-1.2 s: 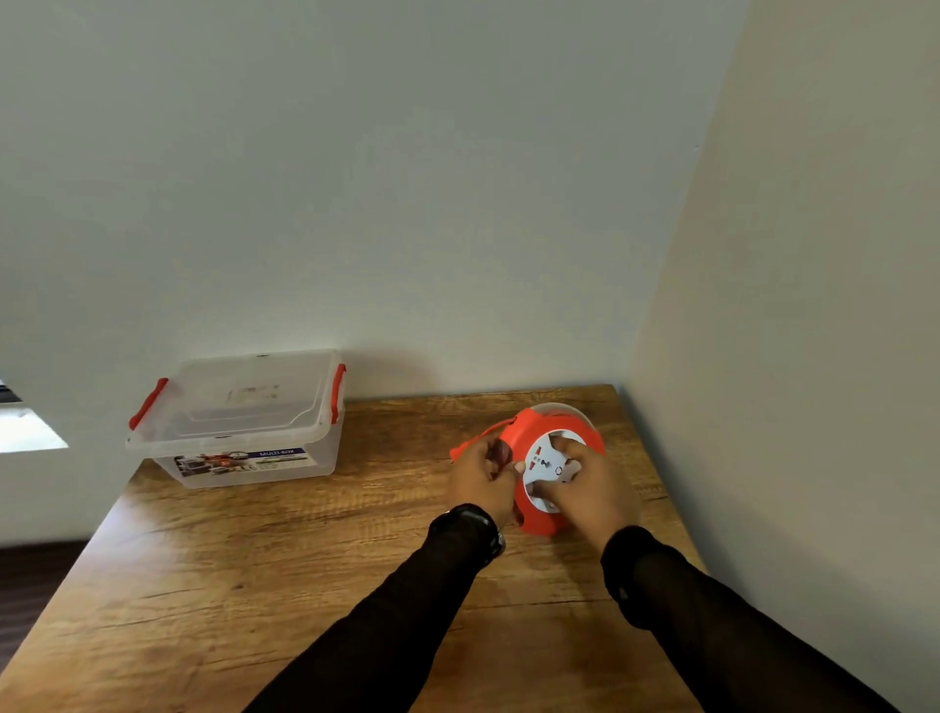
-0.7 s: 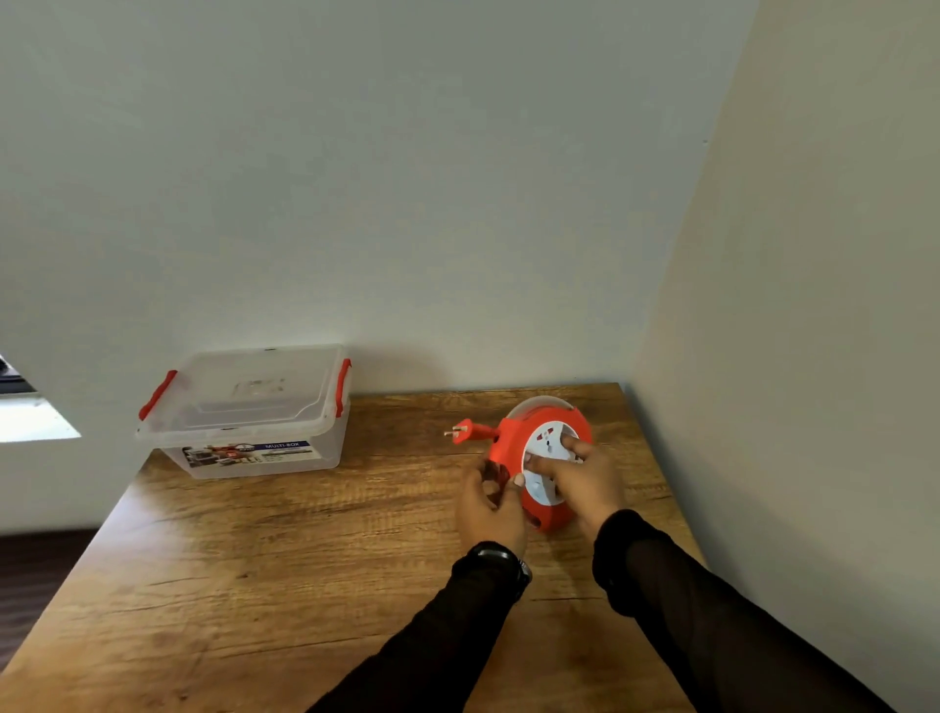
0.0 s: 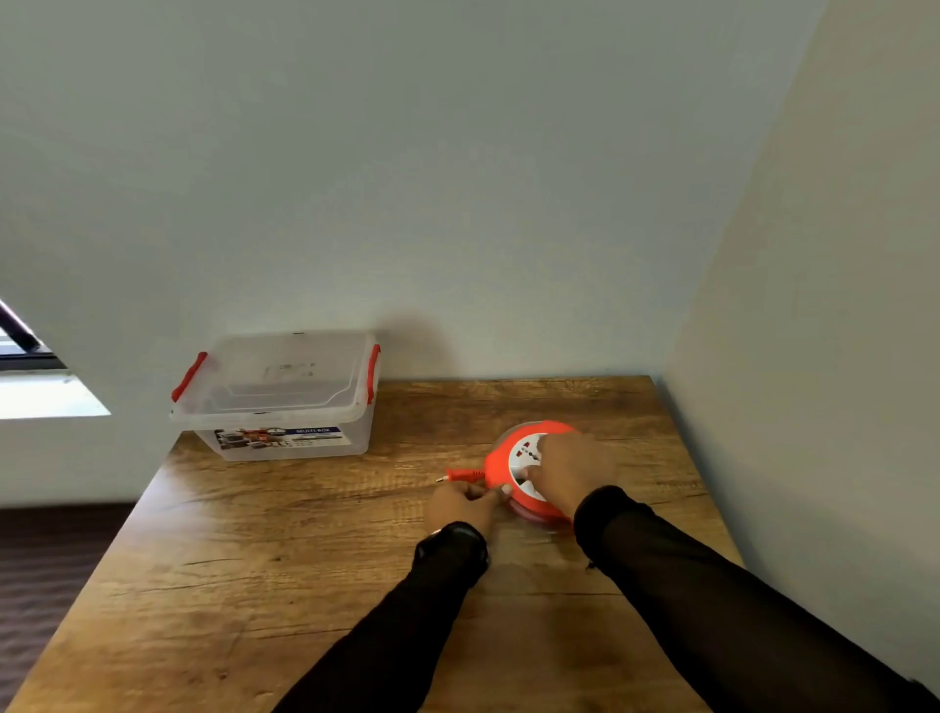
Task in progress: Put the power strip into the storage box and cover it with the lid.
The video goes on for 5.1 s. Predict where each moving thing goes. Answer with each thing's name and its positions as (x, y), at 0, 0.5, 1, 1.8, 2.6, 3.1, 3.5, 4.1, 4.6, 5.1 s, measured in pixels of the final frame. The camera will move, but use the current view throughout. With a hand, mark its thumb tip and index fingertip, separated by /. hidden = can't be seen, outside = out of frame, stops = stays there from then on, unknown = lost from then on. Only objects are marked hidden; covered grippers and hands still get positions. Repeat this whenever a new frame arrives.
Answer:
round red and white power strip reel: (535, 469) (536, 468) (536, 468) (536, 468) (536, 468) (536, 468) (536, 468) (550, 472) (480, 368) (273, 478)
clear storage box with red latches: (285, 420) (264, 412) (240, 521) (266, 546) (287, 510) stops
clear plastic box lid: (280, 375) (261, 372) (242, 488) (283, 512) (386, 457) (679, 576) (672, 600) (696, 590) stops
left hand: (513, 485)/(497, 508) (308, 432)/(295, 397) (240, 485)/(236, 464) (182, 489)/(162, 515) (218, 397)/(223, 394) (593, 526)/(593, 505) (632, 514)/(618, 483) (546, 452)/(512, 444) (448, 354)/(437, 334) (258, 467)/(253, 435)
right hand: (520, 460)/(536, 449) (332, 435)/(321, 384) (323, 475)/(338, 465) (320, 440)/(341, 425) (445, 382)/(455, 386) (811, 601)/(801, 622) (719, 549)/(730, 525) (575, 481)/(603, 464) (514, 382)/(551, 337) (306, 478)/(326, 422)

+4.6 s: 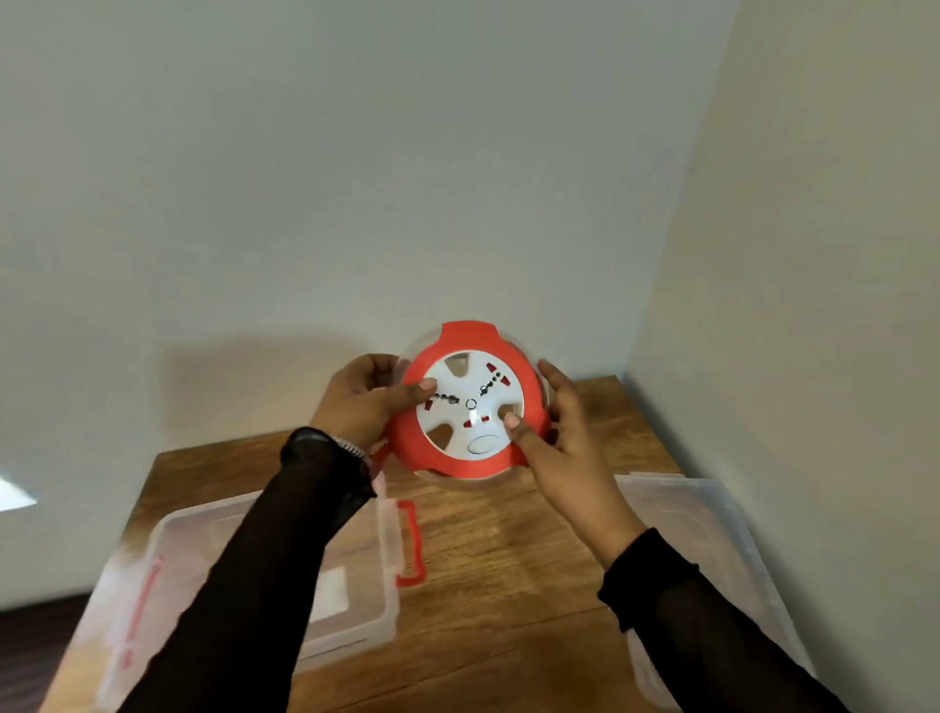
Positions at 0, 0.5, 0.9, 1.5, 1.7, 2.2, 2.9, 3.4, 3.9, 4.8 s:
round red and white power strip reel: (470, 403) (256, 555) (271, 580) (287, 589) (287, 589) (287, 589) (287, 589) (287, 589) (287, 589) (281, 466)
clear storage box with red latches: (272, 588) (272, 588) (272, 588) (272, 588) (272, 588) (272, 588) (272, 588) (272, 588) (282, 609) (282, 489)
clear plastic box lid: (708, 581) (708, 581) (708, 581) (708, 581) (696, 582) (478, 429) (274, 558) (285, 560) (295, 575) (297, 454)
left hand: (433, 391)/(417, 371) (235, 544)/(223, 508) (257, 547)/(244, 529) (557, 568)/(562, 512) (606, 601)/(609, 537) (363, 365)/(366, 374) (117, 566)/(115, 558) (140, 562)/(138, 552) (143, 580)/(144, 560) (167, 448)/(164, 455)
right hand: (506, 412)/(536, 360) (294, 548)/(308, 481) (317, 574)/(351, 498) (593, 573)/(607, 552) (617, 614)/(651, 614) (471, 485)/(489, 471) (297, 643)/(293, 617) (300, 556)/(305, 526) (350, 528)/(356, 477) (358, 410)/(365, 386)

